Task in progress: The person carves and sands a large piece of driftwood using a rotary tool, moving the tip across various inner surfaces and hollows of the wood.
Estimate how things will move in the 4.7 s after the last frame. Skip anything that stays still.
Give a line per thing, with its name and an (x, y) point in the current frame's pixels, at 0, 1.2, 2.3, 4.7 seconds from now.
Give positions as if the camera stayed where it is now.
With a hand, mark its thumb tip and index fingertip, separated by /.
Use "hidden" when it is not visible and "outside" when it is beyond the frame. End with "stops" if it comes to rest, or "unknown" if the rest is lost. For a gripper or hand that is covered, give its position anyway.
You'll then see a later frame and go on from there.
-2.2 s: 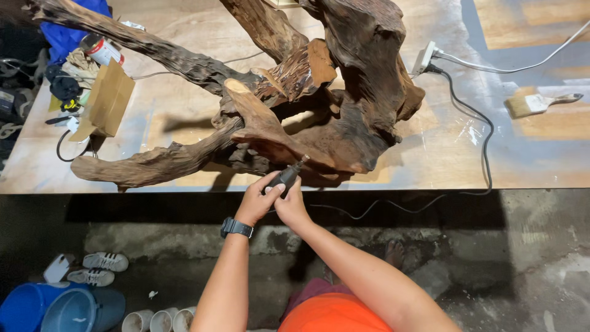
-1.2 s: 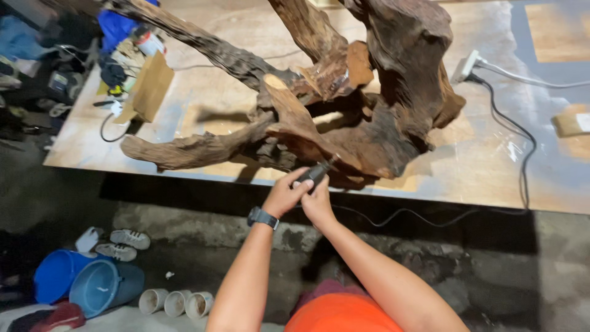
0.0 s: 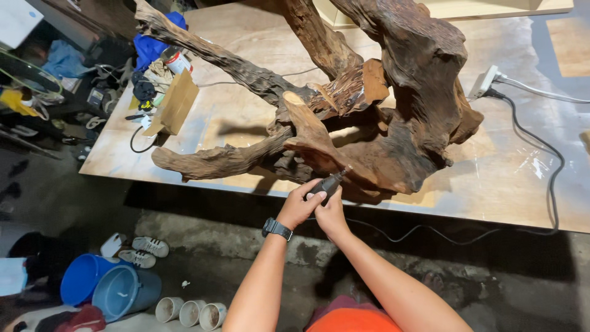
black corded rotary tool: (325, 188) (321, 185) (313, 181) (323, 191)
left hand: (327, 195)/(325, 179) (322, 192)/(320, 177) (312, 188)/(309, 174) unknown
right hand: (309, 191)/(325, 182) (308, 192)/(322, 181) (302, 191)/(314, 177) (312, 194)/(323, 184)

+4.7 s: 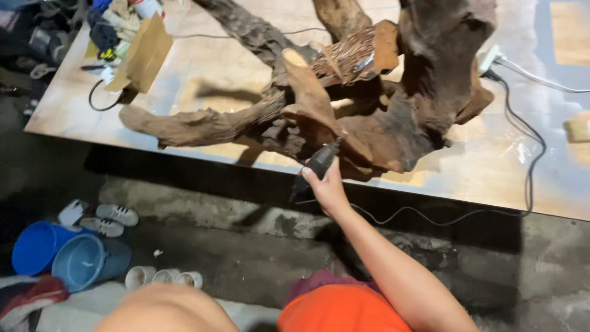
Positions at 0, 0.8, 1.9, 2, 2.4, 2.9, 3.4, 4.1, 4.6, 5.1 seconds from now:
black corded rotary tool: (317, 166) (318, 168) (312, 161) (315, 160) (315, 160) (308, 158) (309, 156) (311, 156) (316, 161) (310, 158)
right hand: (305, 169)/(317, 158) (301, 180)/(313, 169) (301, 180)/(308, 163) (302, 180)/(309, 164) (301, 177)/(309, 162) (294, 170)/(307, 155) (294, 167)/(309, 152) (294, 169)/(309, 154) stops

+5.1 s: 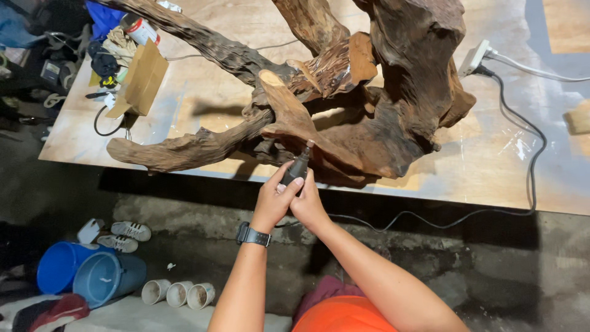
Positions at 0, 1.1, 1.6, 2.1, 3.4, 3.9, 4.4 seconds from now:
black corded rotary tool: (295, 172) (321, 185) (322, 186) (315, 183) (378, 211) (357, 204) (346, 199)
left hand: (303, 180)/(296, 160) (328, 187)/(320, 174) (329, 190)/(320, 176) (321, 188)/(314, 173) (325, 186)/(332, 150) (344, 203)/(348, 204) (330, 203)/(338, 212)
right hand: (281, 186)/(294, 172) (305, 195)/(315, 182) (307, 197)/(316, 185) (302, 195)/(311, 182) (363, 211)/(372, 207) (348, 203)/(354, 196) (340, 203)/(344, 200)

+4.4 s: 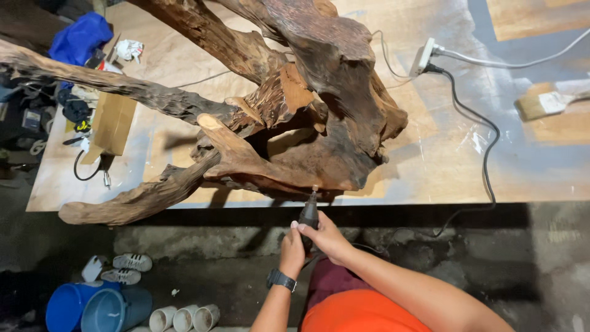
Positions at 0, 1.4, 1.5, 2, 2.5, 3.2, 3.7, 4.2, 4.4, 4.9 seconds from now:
left hand: (294, 223)/(306, 229) (287, 223)/(297, 241) (285, 224)/(296, 239) (286, 223)/(297, 234) (288, 222)/(299, 240) (285, 223)/(297, 240) (288, 228)/(306, 227) (292, 229)/(310, 232) (294, 228)/(312, 231) (292, 229)/(306, 230)
right hand: (299, 224)/(304, 220) (290, 224)/(296, 218) (288, 225)/(295, 220) (288, 225)/(294, 220) (290, 223)/(296, 223) (284, 225)/(294, 222) (294, 227)/(301, 217) stops

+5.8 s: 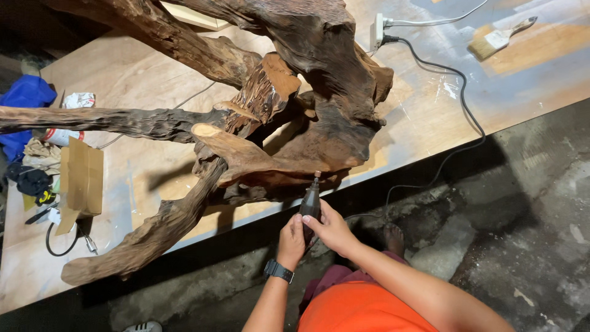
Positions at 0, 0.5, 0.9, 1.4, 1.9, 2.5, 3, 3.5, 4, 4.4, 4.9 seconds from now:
black corded rotary tool: (310, 205) (311, 203) (310, 204) (320, 204) (324, 202) (327, 200) (334, 196) (324, 201) (329, 201) (321, 204) (319, 205)
left hand: (300, 216)/(308, 214) (300, 212)/(310, 217) (297, 212)/(307, 217) (308, 212)/(315, 213) (310, 216)/(324, 220) (316, 216)/(331, 218) (323, 207)/(343, 218) (314, 214)/(334, 221) (318, 212)/(335, 224) (312, 218)/(318, 217) (310, 222)/(318, 219)
right hand: (305, 216)/(310, 197) (305, 214)/(310, 199) (304, 215)/(308, 199) (315, 212)/(318, 198) (321, 210)/(319, 197) (327, 207)/(323, 196) (332, 200)/(330, 198) (323, 210)/(320, 198) (324, 210)/(328, 208) (319, 213)/(319, 202) (318, 216)/(317, 201)

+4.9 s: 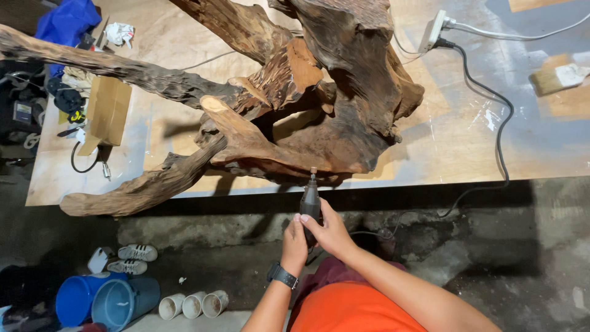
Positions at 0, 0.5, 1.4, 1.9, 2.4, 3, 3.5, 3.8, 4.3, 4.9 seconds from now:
black corded rotary tool: (310, 204) (320, 204) (305, 200) (305, 201) (330, 217) (351, 182) (348, 171) (348, 168) stops
left hand: (296, 217)/(306, 215) (306, 216)/(323, 219) (292, 206)/(301, 203) (290, 207)/(298, 204) (312, 219)/(344, 221) (356, 174)/(366, 174) (352, 164)/(362, 160) (353, 162)/(363, 156) stops
right hand: (303, 216)/(309, 200) (314, 213)/(315, 204) (298, 209)/(303, 198) (296, 209)/(301, 202) (324, 222)/(328, 207) (364, 203)/(345, 175) (366, 188)/(346, 162) (368, 182)/(346, 158) (367, 178)/(343, 156) (368, 176)/(344, 154)

